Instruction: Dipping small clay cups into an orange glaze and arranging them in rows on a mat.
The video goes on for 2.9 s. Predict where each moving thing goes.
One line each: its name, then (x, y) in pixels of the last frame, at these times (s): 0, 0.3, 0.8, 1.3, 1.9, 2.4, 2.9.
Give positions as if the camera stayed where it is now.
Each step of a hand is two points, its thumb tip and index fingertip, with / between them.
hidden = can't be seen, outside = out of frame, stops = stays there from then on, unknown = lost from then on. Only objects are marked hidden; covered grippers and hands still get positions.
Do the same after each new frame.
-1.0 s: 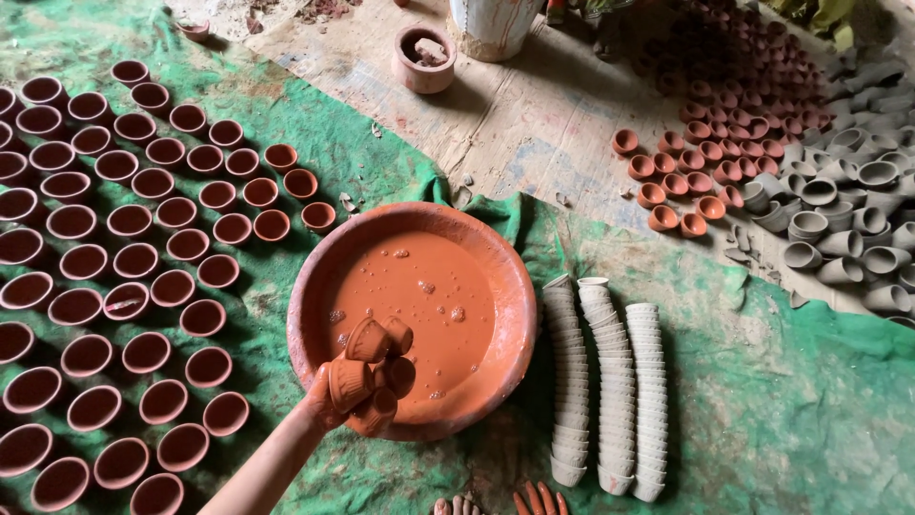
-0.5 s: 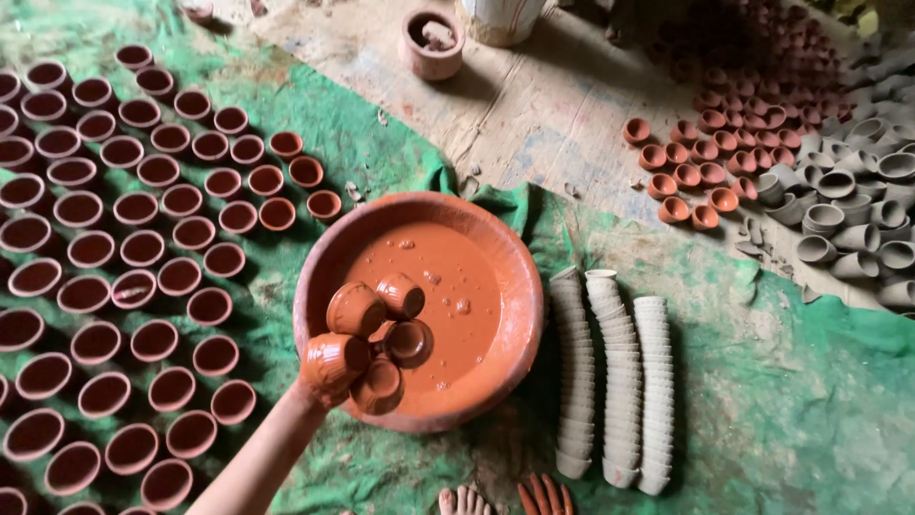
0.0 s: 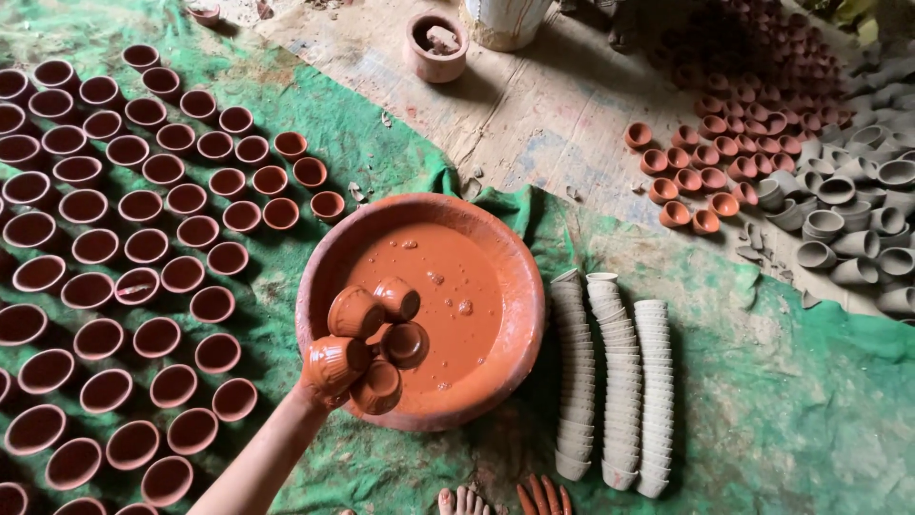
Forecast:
bunch of small orange-glazed clay cups: (372, 342) (369, 352) (368, 347) (376, 338) (366, 355) (360, 346) (347, 366)
left hand: (363, 352)/(366, 343) (357, 348)/(360, 346) (355, 347)/(365, 338) (373, 356)/(376, 351) (365, 353)/(373, 338) (355, 342)/(362, 315) (350, 360)/(360, 335)

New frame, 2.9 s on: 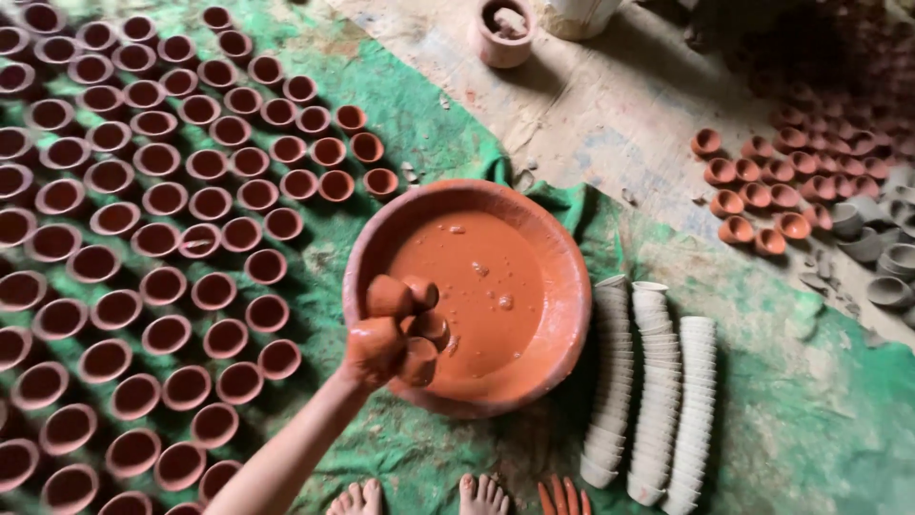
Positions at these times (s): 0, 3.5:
bunch of small orange-glazed clay cups: (402, 328) (312, 436)
left hand: (402, 322)/(414, 299) (295, 383)/(299, 346)
right hand: (558, 483)/(550, 465) (536, 514)/(551, 462)

